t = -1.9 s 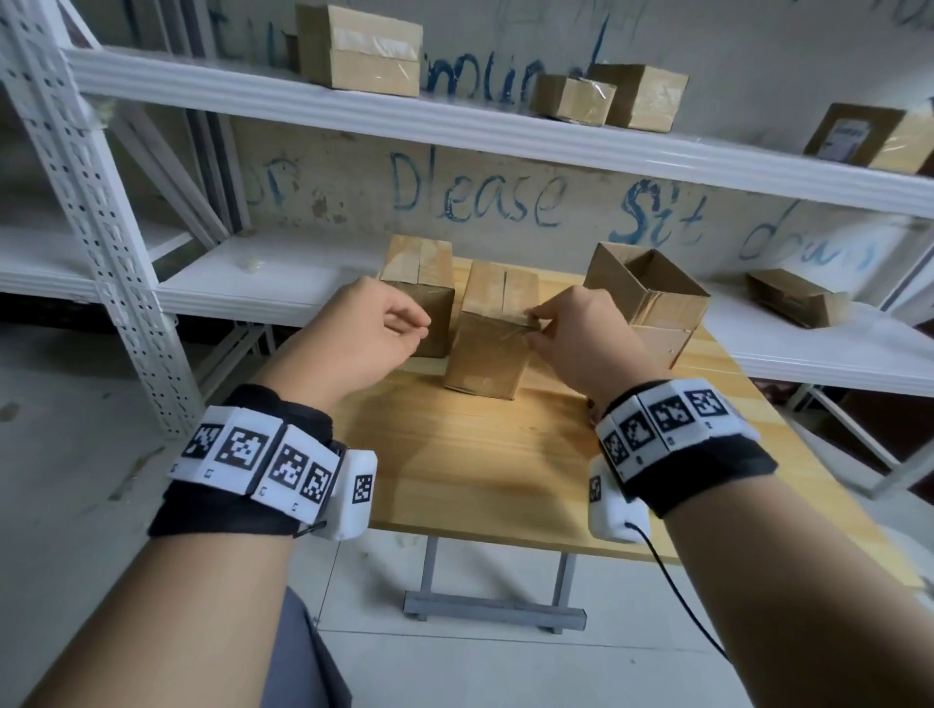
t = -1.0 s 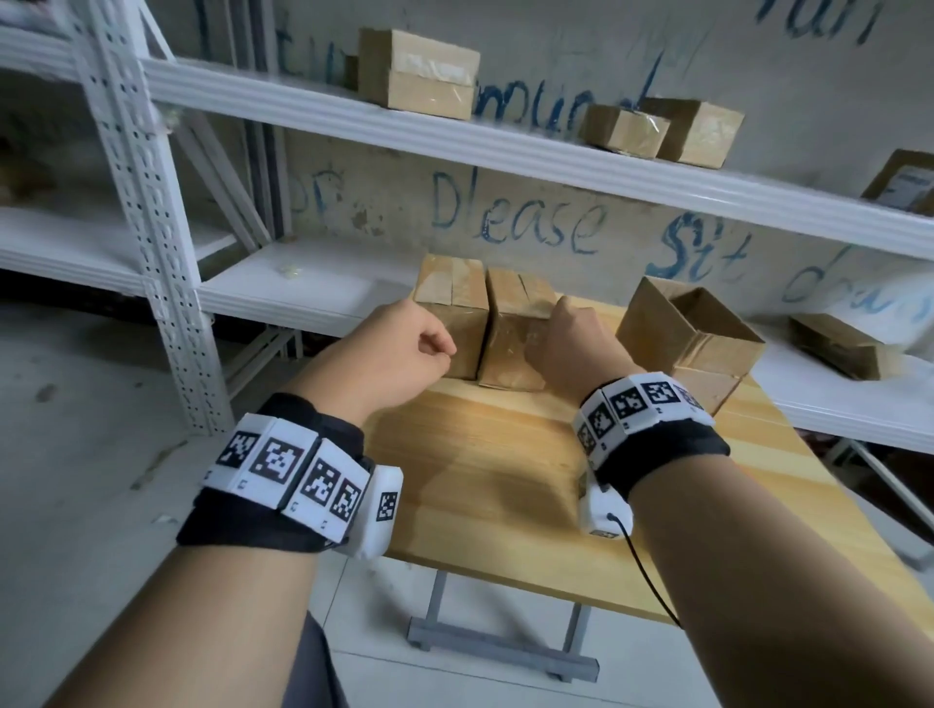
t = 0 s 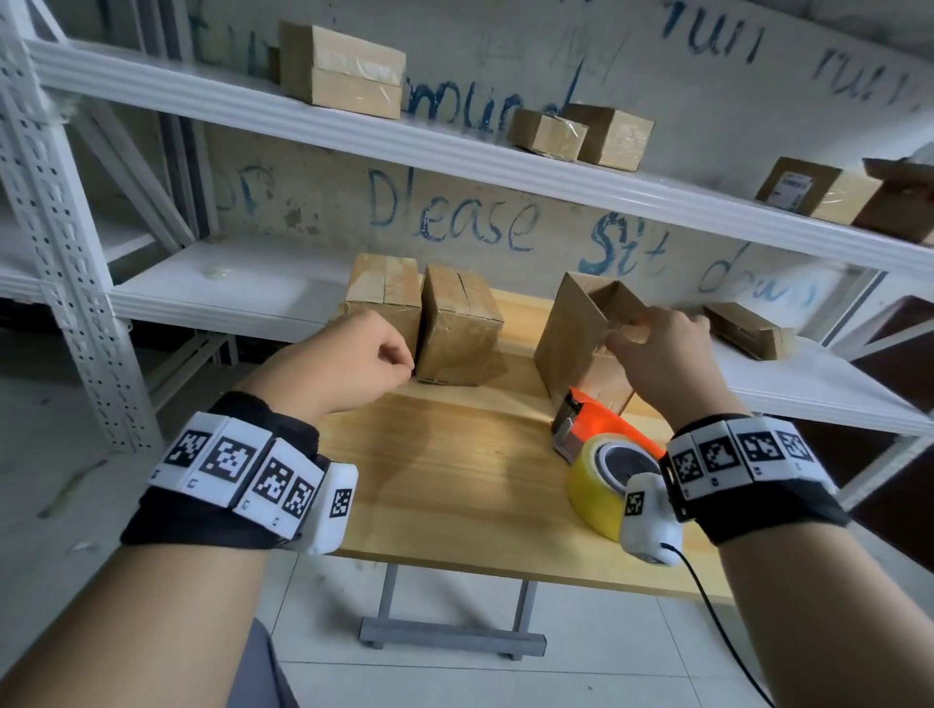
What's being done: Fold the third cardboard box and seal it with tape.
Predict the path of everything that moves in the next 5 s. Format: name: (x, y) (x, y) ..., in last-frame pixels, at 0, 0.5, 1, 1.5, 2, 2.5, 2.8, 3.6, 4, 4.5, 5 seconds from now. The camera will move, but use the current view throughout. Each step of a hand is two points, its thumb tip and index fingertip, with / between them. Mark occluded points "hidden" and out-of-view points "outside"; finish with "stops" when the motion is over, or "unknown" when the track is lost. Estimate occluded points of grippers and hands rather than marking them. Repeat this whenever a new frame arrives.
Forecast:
brown cardboard box with flaps: (590, 345) (604, 345) (575, 279) (501, 380) (462, 428) (465, 419) (472, 422) (491, 418) (488, 425) (492, 439) (497, 434)
left hand: (410, 365)/(419, 373) (412, 366)/(421, 375) (418, 362)/(432, 362) (474, 387)/(441, 281) (432, 419)/(433, 364) (434, 429)/(457, 364) (447, 424)/(427, 357) (451, 378)/(431, 307) (450, 379)/(447, 372) (459, 424)/(461, 391) (474, 435)/(481, 366)
right hand: (618, 328)/(625, 321) (605, 334)/(644, 343) (604, 303)/(645, 301) (596, 330)/(608, 348) (519, 414)/(546, 351) (537, 393)/(552, 339) (528, 401)/(500, 407) (536, 397)/(572, 333) (537, 403)/(552, 335) (534, 410)/(518, 397) (559, 426)/(560, 373)

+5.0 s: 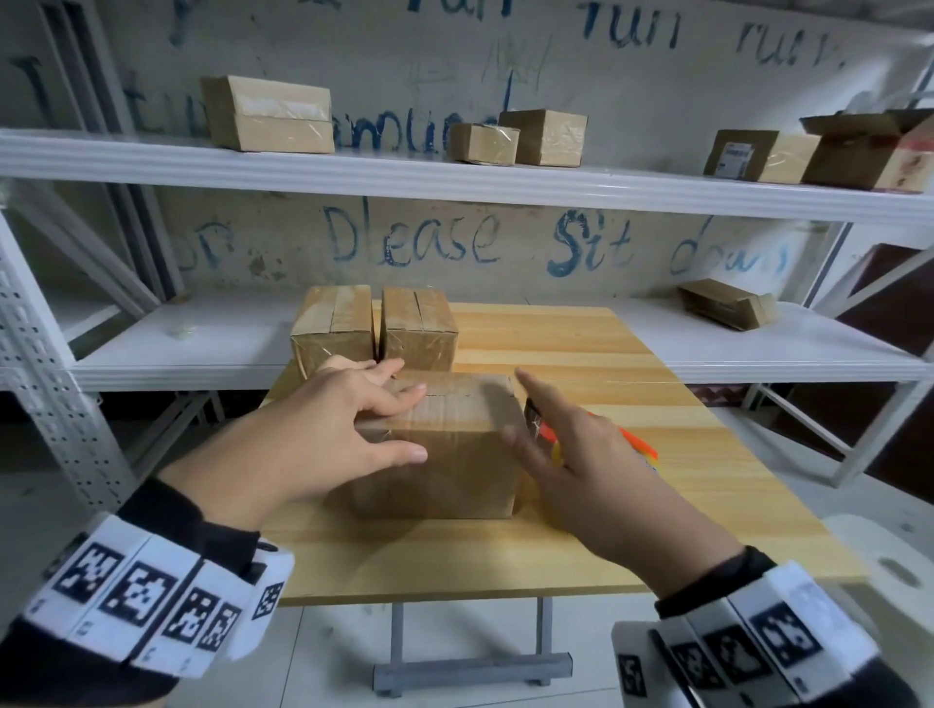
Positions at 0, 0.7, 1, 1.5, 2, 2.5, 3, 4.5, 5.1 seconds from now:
brown cardboard box with flaps: (441, 445) (440, 445) (440, 444) (439, 445) (473, 467) (479, 470) (504, 461) stops
orange tape dispenser with tape roll: (635, 447) (588, 478) (585, 478) (579, 396) (530, 332) (501, 348) (505, 348) (512, 345) (554, 341)
left hand: (427, 451)/(429, 378) (429, 448)/(429, 384) (429, 448)/(431, 386) (430, 446)/(432, 384) (451, 461)/(461, 401) (450, 426)/(459, 393) (396, 348)/(413, 338) (336, 358)/(352, 363) (322, 362)/(316, 368)
right hand: (511, 427)/(509, 371) (623, 473)/(634, 470) (626, 470)/(625, 475) (606, 386)/(605, 368) (579, 353)/(570, 287) (560, 362)/(515, 286) (563, 364)/(516, 288) (590, 348)/(530, 274) (620, 343)/(571, 272)

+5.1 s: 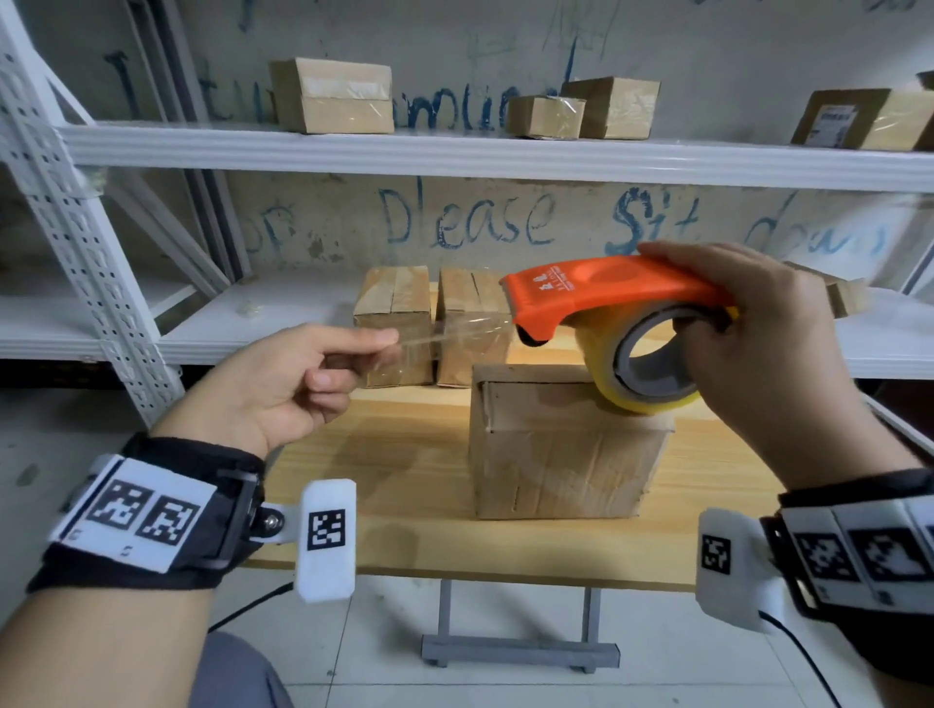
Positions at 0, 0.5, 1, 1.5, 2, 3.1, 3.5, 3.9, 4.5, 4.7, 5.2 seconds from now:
brown cardboard box with flaps: (565, 444) (565, 444) (565, 444) (565, 444) (565, 444) (552, 450) (550, 450) (550, 447) (552, 440) (546, 442) (510, 438)
orange tape dispenser with tape roll: (628, 324) (618, 338) (608, 338) (596, 344) (594, 344) (589, 343) (589, 343) (588, 343) (590, 344) (603, 348) (654, 376)
left hand: (388, 341)/(383, 347) (432, 422)/(434, 427) (459, 439)/(464, 443) (462, 445)/(462, 452) (464, 442)/(414, 397) (476, 475)/(466, 452) (505, 505)/(466, 489) (507, 485)/(469, 477) (520, 456)/(515, 361) (515, 457)/(509, 359) (483, 456)/(473, 354)
right hand: (703, 328)/(650, 250) (694, 337)/(634, 264) (684, 337)/(625, 266) (667, 339)/(606, 274) (665, 343)/(603, 275) (659, 342)/(601, 277) (656, 342)/(600, 276) (650, 345)/(597, 276) (666, 336)/(603, 271) (674, 333)/(612, 276) (734, 370)/(670, 308)

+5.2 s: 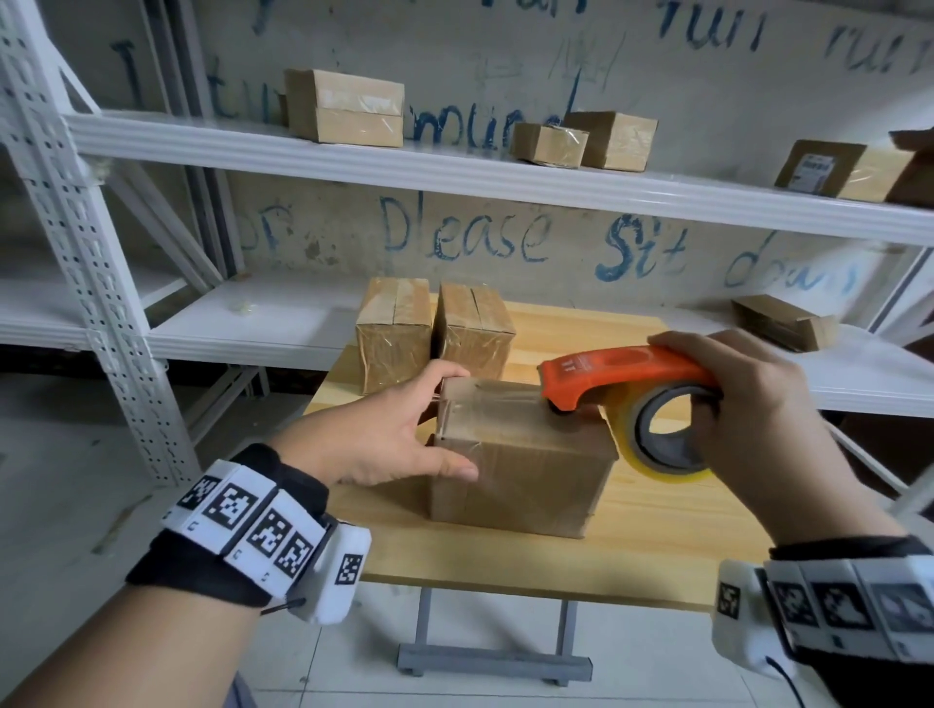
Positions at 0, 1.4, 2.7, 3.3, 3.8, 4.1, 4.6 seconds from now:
orange tape dispenser with tape roll: (645, 403) (652, 425) (653, 438) (658, 458) (612, 469) (678, 487) (667, 465)
left hand: (482, 470)/(475, 371) (474, 479)/(463, 384) (468, 477)/(470, 389) (468, 476)/(470, 384) (474, 480)/(471, 363) stops
right hand: (719, 402)/(664, 340) (711, 453)/(707, 415) (707, 434)/(692, 402) (710, 420)/(705, 414) (636, 424)/(628, 408) (729, 461)/(714, 458) (691, 455)/(709, 488)

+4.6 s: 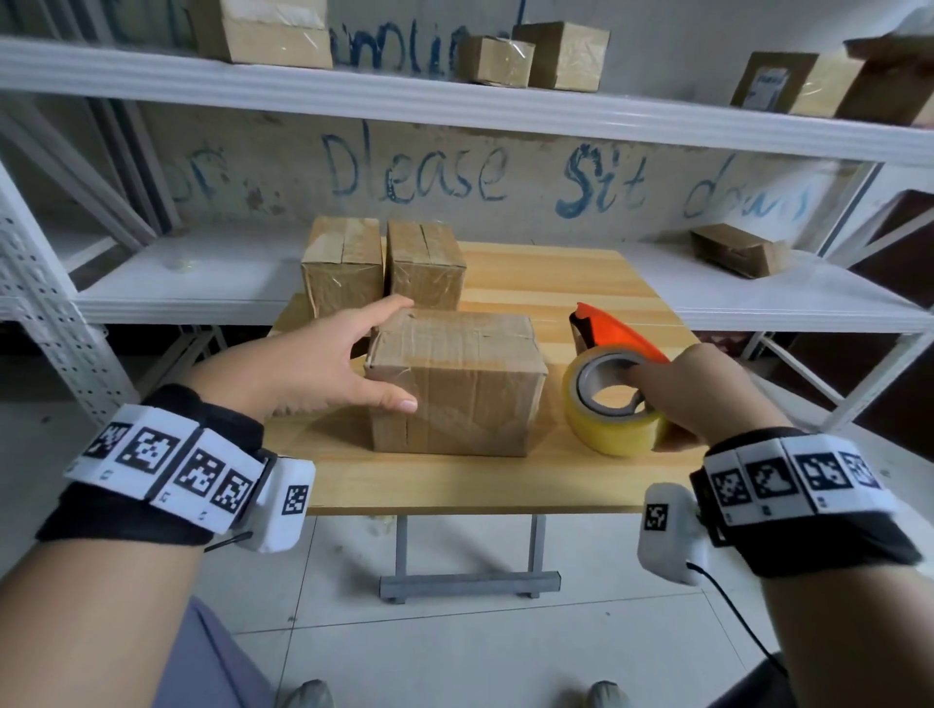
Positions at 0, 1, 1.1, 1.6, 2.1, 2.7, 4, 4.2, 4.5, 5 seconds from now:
brown cardboard box with flaps: (455, 384) (464, 379) (465, 372) (470, 361) (470, 361) (470, 361) (470, 361) (470, 361) (470, 361) (451, 349)
orange tape dispenser with tape roll: (613, 384) (599, 348) (597, 335) (589, 327) (576, 323) (565, 319) (648, 355) (641, 366) (614, 379) (592, 372)
left hand: (420, 410)/(416, 299) (460, 428)/(455, 306) (465, 414)/(457, 297) (457, 355)/(450, 272) (446, 309)/(469, 306) (436, 315)/(364, 280) (388, 333)/(390, 337) (393, 349)/(387, 355) (410, 369)/(403, 369) (403, 353)/(395, 317)
right hand: (635, 372)/(652, 402) (614, 349)/(634, 384) (616, 331)/(632, 357) (642, 356)/(630, 298) (628, 352)/(624, 293) (633, 349)/(618, 292) (708, 368)/(687, 326) (699, 380)/(673, 337) (675, 393)/(645, 355) (661, 387)/(638, 359)

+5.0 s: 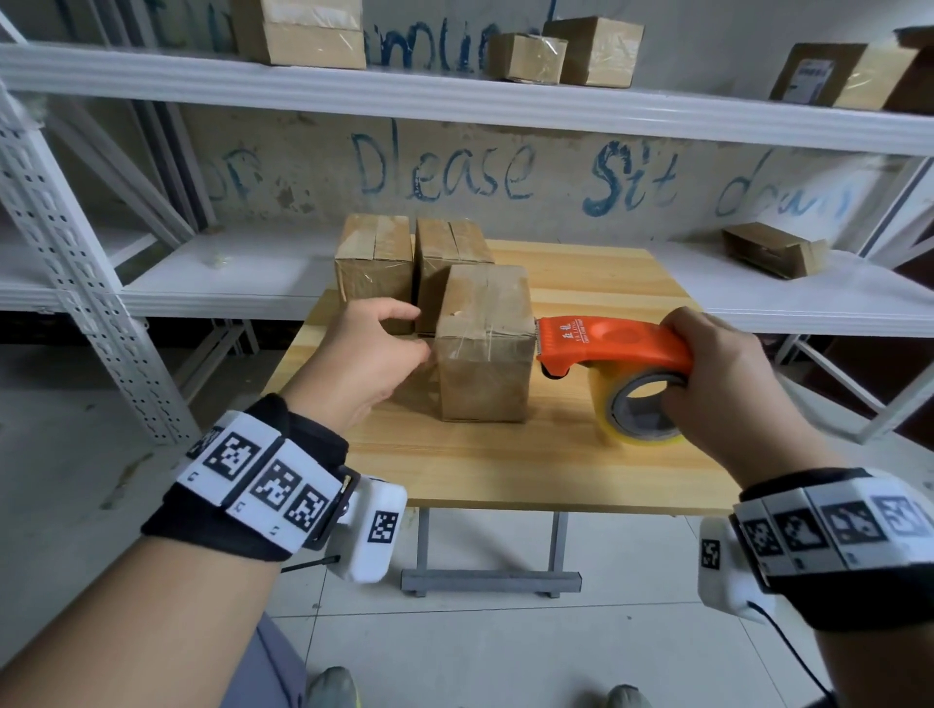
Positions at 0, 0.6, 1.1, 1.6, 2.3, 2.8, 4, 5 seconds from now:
brown cardboard box with flaps: (485, 345) (478, 339) (481, 345) (476, 340) (472, 334) (456, 338) (471, 345) (472, 344)
orange tape dispenser with tape roll: (622, 371) (603, 377) (655, 384) (661, 385) (561, 340) (567, 384) (651, 389) (651, 389)
left hand: (433, 348)/(425, 313) (481, 435)/(533, 313) (504, 429)/(530, 319) (505, 421)/(525, 321) (516, 415)/(523, 323) (499, 401)/(509, 323) (470, 362)/(481, 312) (456, 345)/(475, 308)
right hand: (693, 388)/(670, 359) (666, 393)/(649, 364) (713, 405)/(695, 371) (735, 403)/(707, 370) (615, 306)/(607, 292) (601, 344)/(572, 343) (510, 360)/(535, 378) (520, 350)/(523, 387)

